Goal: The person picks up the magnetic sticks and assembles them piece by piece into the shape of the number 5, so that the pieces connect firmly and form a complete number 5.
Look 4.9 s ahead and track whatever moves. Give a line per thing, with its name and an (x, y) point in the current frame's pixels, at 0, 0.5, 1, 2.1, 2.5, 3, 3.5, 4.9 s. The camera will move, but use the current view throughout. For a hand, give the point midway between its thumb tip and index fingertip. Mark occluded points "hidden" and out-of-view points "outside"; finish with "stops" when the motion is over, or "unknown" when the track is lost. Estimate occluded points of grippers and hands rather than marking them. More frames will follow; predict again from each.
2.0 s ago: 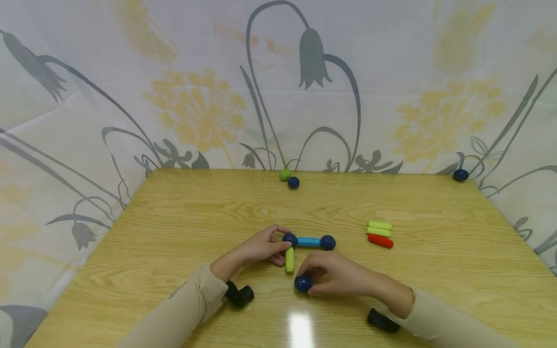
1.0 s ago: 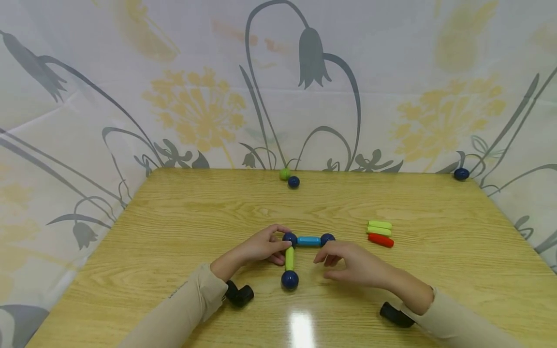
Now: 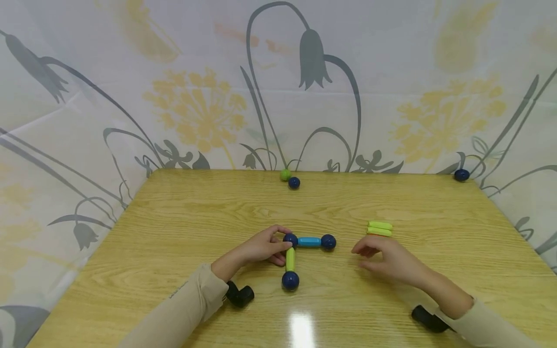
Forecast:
red magnetic stick: (379, 240) (379, 240) (382, 241) (365, 259) (352, 266) (341, 269) (329, 269) (312, 276)
right hand: (357, 258) (371, 250) (378, 245) (362, 259) (350, 266) (337, 268) (326, 270) (313, 272)

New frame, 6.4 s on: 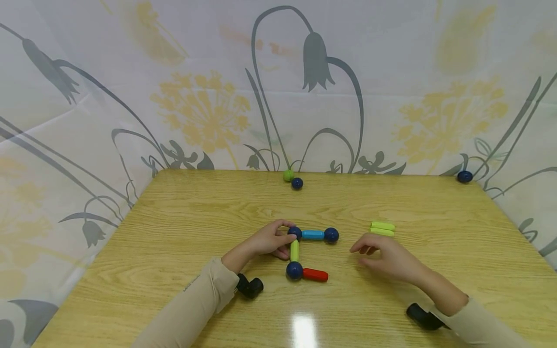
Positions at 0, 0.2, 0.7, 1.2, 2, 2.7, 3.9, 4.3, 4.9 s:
dark blue magnetic ball: (465, 177) (465, 177) (465, 177) (465, 177) (465, 177) (465, 177) (465, 177) (438, 196) (421, 210)
right hand: (356, 256) (360, 253) (372, 245) (382, 237) (391, 224) (414, 204) unknown

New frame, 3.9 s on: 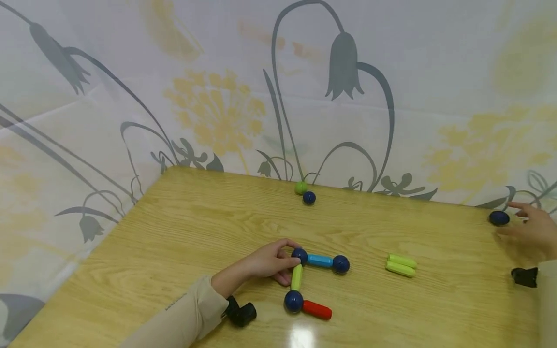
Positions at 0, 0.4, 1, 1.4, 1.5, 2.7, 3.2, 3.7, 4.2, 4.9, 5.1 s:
dark blue magnetic ball: (499, 218) (478, 236) (458, 256) (433, 266) (427, 270) (374, 303) (360, 308) (351, 312) (345, 310) stops
left hand: (303, 254) (303, 254) (304, 252) (305, 253) (305, 253) (303, 290) stops

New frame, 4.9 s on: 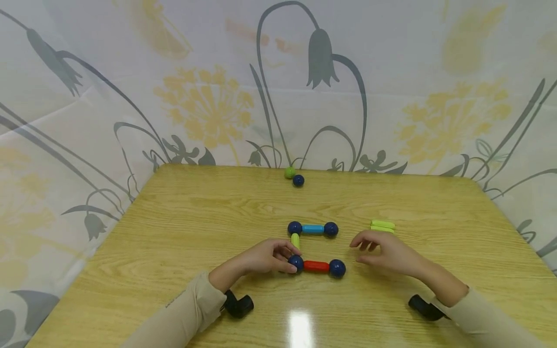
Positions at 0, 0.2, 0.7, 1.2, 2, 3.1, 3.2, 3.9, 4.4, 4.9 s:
dark blue magnetic ball: (296, 264) (296, 264) (296, 261) (295, 252) stops
red magnetic stick: (317, 266) (317, 266) (317, 263) (315, 255) stops
dark blue magnetic ball: (337, 269) (337, 269) (336, 264) (334, 258) stops
lime green magnetic stick: (382, 229) (382, 229) (382, 229) (382, 231) (380, 238) (366, 255) (364, 258) (340, 276) (335, 274) (335, 276)
magnetic assembly of blue balls with cyan and green sticks: (307, 231) (308, 231) (307, 229) (308, 223) stops
left hand: (301, 262) (301, 262) (301, 258) (299, 249) stops
right hand: (355, 253) (365, 246) (382, 237) (385, 234) (379, 238) (361, 249) (359, 249) (337, 259) (333, 256) (340, 251)

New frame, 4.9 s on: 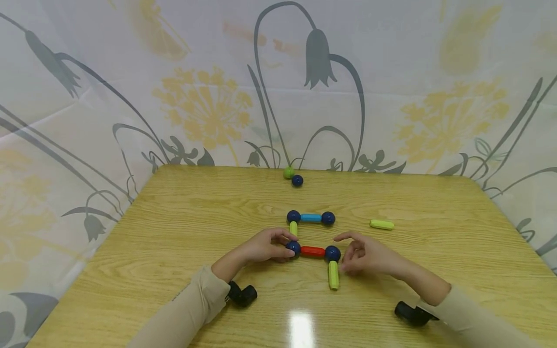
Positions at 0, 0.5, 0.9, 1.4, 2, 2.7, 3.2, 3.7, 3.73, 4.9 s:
dark blue magnetic ball: (298, 181) (298, 181) (298, 181) (298, 181) (298, 181) (298, 181) (304, 195) (308, 199) (308, 200) (319, 251)
right hand: (339, 251) (345, 231) (342, 220) (334, 207) (321, 196) (306, 187) (301, 195) (306, 202) (306, 202) (316, 254)

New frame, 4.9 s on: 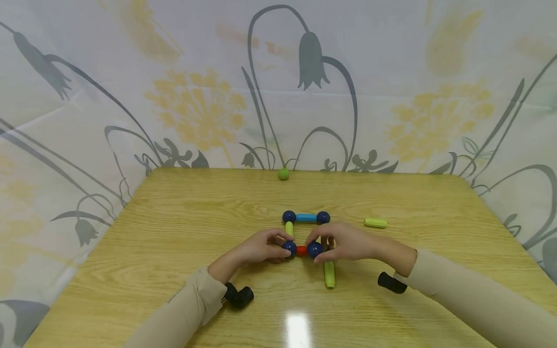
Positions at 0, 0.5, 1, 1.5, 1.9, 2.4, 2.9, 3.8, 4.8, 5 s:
red magnetic stick: (303, 250) (309, 248) (309, 241) stops
lime green magnetic stick: (330, 274) (331, 267) (329, 257) (332, 260) (332, 260) (332, 260) (332, 260) (332, 260) (332, 260) hidden
dark blue magnetic ball: (315, 250) (324, 277) (331, 282) stops
lime green magnetic stick: (375, 222) (375, 222) (375, 222) (375, 222) (375, 222) (375, 222) (376, 224) (369, 234) (334, 261) (328, 266)
right hand: (311, 253) (323, 278) (329, 286) (336, 281) (348, 262) (365, 239) (373, 228) (366, 234) (332, 262) (326, 267)

